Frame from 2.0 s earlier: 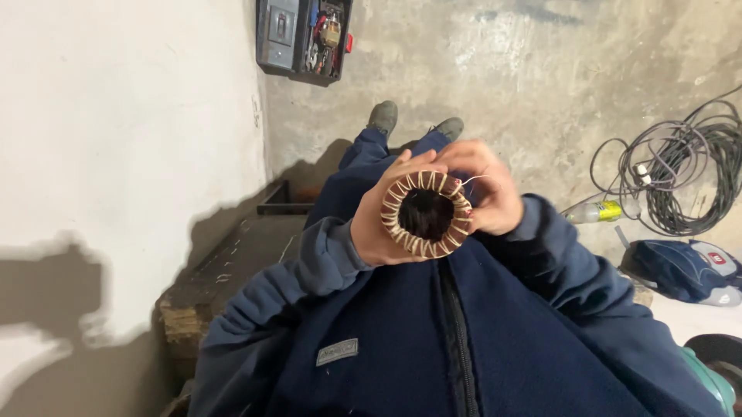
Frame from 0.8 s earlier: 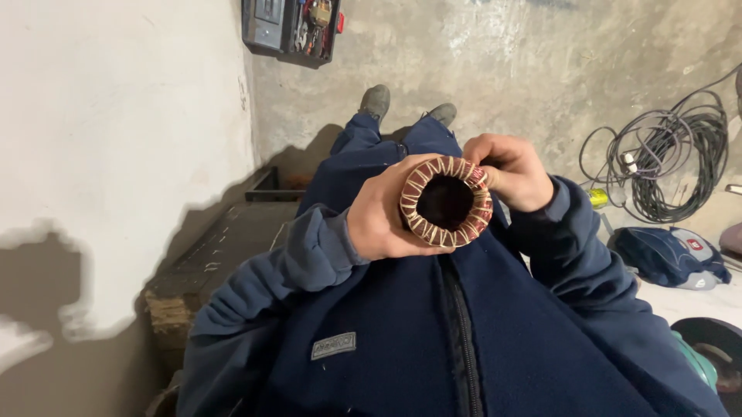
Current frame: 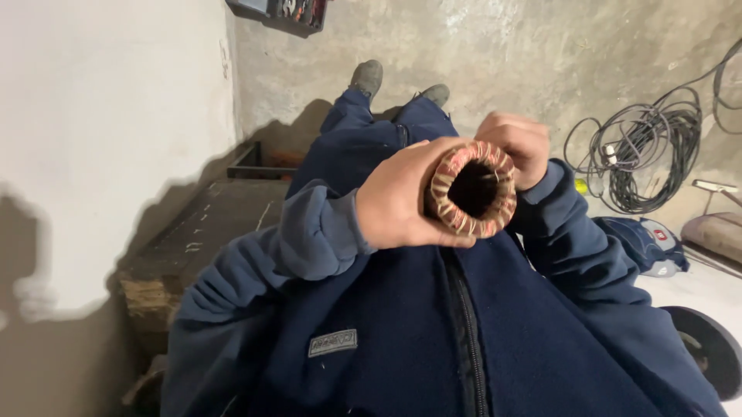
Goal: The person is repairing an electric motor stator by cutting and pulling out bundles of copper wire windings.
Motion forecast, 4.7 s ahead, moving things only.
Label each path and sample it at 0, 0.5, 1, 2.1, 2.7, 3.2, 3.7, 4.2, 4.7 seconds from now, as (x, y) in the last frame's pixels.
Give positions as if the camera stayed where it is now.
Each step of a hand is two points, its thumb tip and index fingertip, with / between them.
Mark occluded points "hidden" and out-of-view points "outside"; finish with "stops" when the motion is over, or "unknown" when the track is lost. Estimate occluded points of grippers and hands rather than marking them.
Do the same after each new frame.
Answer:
piece of white lacing string: (492, 174) (483, 167) hidden hidden (495, 182) (495, 188) hidden hidden hidden
left hand: (471, 245)/(485, 151) (473, 228)/(469, 136) (474, 233)/(474, 143) (480, 236)/(489, 145) (479, 230)/(479, 146) (483, 233)/(483, 151) (485, 232)/(485, 147) (483, 228)/(481, 143) (482, 226)/(481, 143)
right hand: (472, 153)/(483, 153) (543, 137)/(539, 133) (518, 199)/(497, 176) (532, 206)/(514, 186) (553, 214)/(505, 177) (537, 202)/(533, 185) (529, 199)/(514, 177) (520, 189)/(520, 170) (524, 191)/(509, 171)

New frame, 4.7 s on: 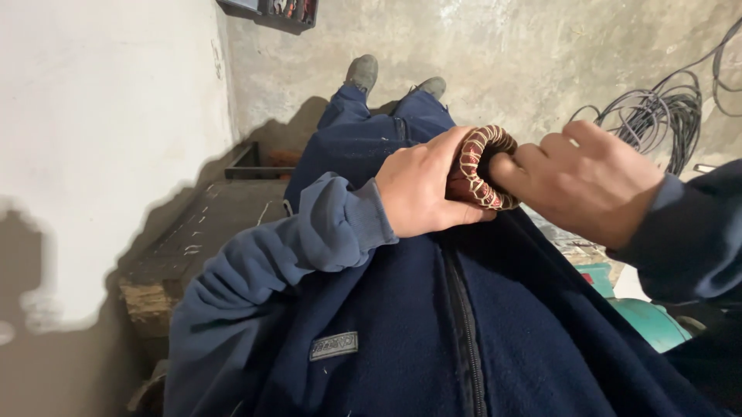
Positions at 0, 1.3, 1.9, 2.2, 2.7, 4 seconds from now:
laced copper winding bundle: (483, 169) (501, 181) (502, 181) (507, 179) (500, 183) (496, 190)
left hand: (489, 215)/(485, 130) (499, 226)/(507, 143) (506, 222)/(502, 136) (500, 221)/(506, 134) (498, 226)/(502, 140) (488, 229)/(510, 153)
right hand: (531, 178)/(514, 158) (550, 183)/(547, 156) (563, 161)/(544, 149) (563, 156)/(542, 146) (536, 176)/(540, 151) (529, 156)/(524, 158)

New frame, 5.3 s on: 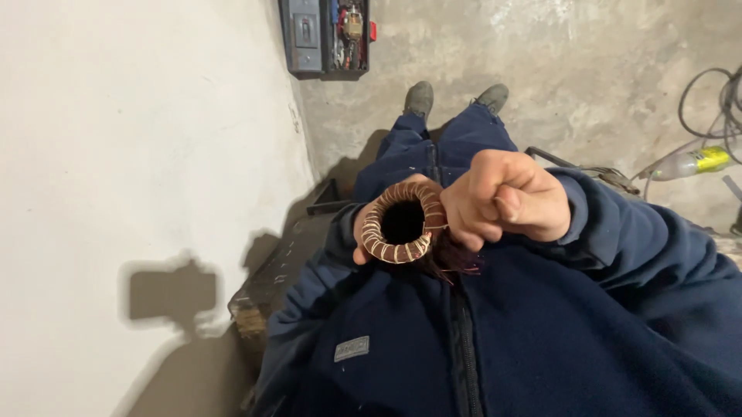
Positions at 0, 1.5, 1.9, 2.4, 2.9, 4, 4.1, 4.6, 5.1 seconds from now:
laced copper winding bundle: (405, 224) (402, 291) (396, 248) (401, 241) (406, 245) (410, 229) (412, 232) (406, 232) (397, 222)
piece of white lacing string: (441, 227) hidden (402, 226) (404, 225) (409, 239) hidden hidden hidden hidden
left hand: (349, 261)/(422, 180) (401, 288)/(437, 205) (387, 297)/(421, 211) (390, 289)/(424, 205) (380, 295)/(429, 200) (387, 225)/(391, 218) (386, 231)/(392, 228) (367, 233)/(363, 231) (393, 241)/(381, 193)
right hand: (518, 196)/(502, 212) (348, 300)/(314, 244) (465, 242)/(460, 221) (461, 234)/(449, 225) (467, 237)/(451, 229) (433, 216)/(428, 212) (429, 219)/(427, 213) (421, 232)/(349, 162) (411, 230)/(403, 180)

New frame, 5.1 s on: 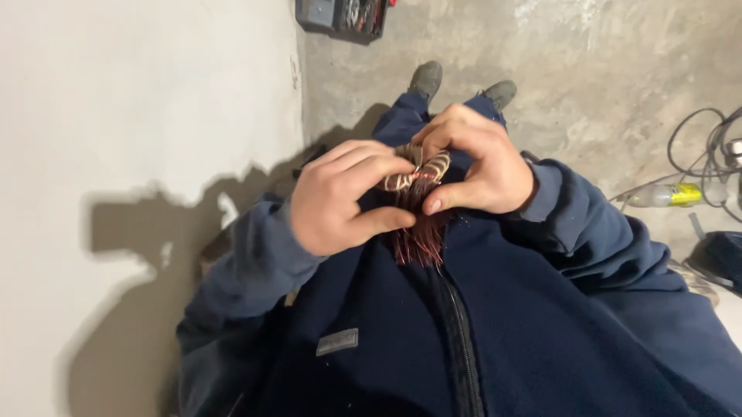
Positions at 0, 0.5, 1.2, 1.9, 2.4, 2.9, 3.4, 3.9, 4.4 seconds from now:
laced copper winding bundle: (417, 203) (408, 193) (399, 189) (405, 192) (404, 182) (400, 179) (397, 183) (407, 174) (404, 180)
left hand: (414, 222)/(407, 167) (403, 223)/(411, 179) (396, 190)/(402, 166) (389, 200)/(396, 183) (408, 194)/(398, 154) (399, 175)/(404, 117) (399, 178)/(417, 109) (410, 170)/(413, 105) (408, 175)/(430, 103)
right hand: (428, 214)/(429, 158) (422, 181)/(425, 147) (424, 177)/(423, 146) (416, 193)/(422, 163) (425, 187)/(428, 155) (407, 169)/(417, 129) (409, 159)/(398, 147) (411, 137)/(425, 126) (416, 197)/(418, 172)

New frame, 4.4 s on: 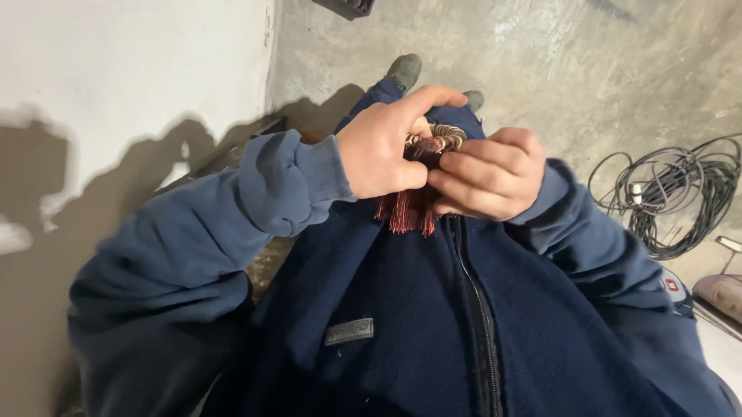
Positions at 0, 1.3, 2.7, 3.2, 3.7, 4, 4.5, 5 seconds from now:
left hand: (423, 169)/(460, 98) (417, 186)/(466, 78) (405, 177)/(426, 83) (405, 184)/(434, 80) (420, 184)/(449, 81) (418, 187)/(451, 91) (416, 187)/(435, 96) (393, 146)/(422, 97)
right hand: (430, 194)/(441, 168) (439, 194)/(447, 154) (415, 190)/(420, 94) (433, 178)/(409, 104) (411, 177)/(415, 146) (418, 161)/(421, 147) (484, 111)/(495, 110) (441, 154)/(451, 145)

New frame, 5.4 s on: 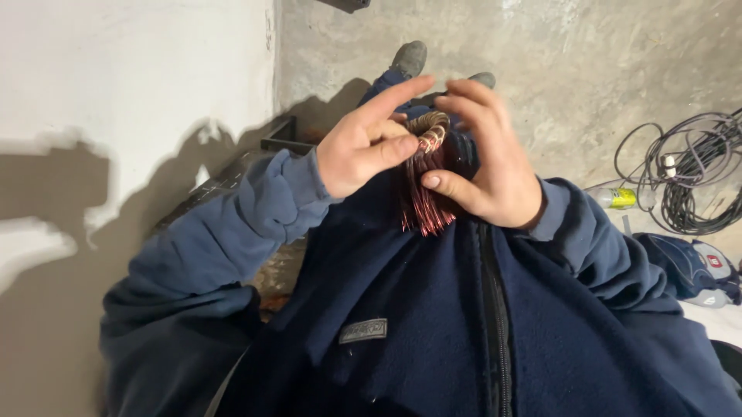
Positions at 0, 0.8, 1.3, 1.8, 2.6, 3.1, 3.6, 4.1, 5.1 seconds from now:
laced copper winding bundle: (427, 170) (427, 185) (465, 199) (472, 216) (465, 206) (470, 200) (485, 195) (491, 203) (486, 215)
left hand: (411, 142)/(429, 77) (433, 198)/(452, 89) (436, 242)/(449, 155) (446, 214)/(466, 197) (442, 203)/(458, 195) (445, 197)/(452, 175) (459, 194)/(473, 170) (486, 223)/(521, 172) (503, 234)/(522, 184)
right hand: (425, 181)/(447, 96) (435, 183)/(429, 138) (466, 227)/(499, 223) (473, 260)/(471, 277) (484, 257)/(459, 245) (496, 293)/(457, 253) (485, 290)/(457, 237) (552, 260)/(507, 244) (569, 284)/(495, 272)

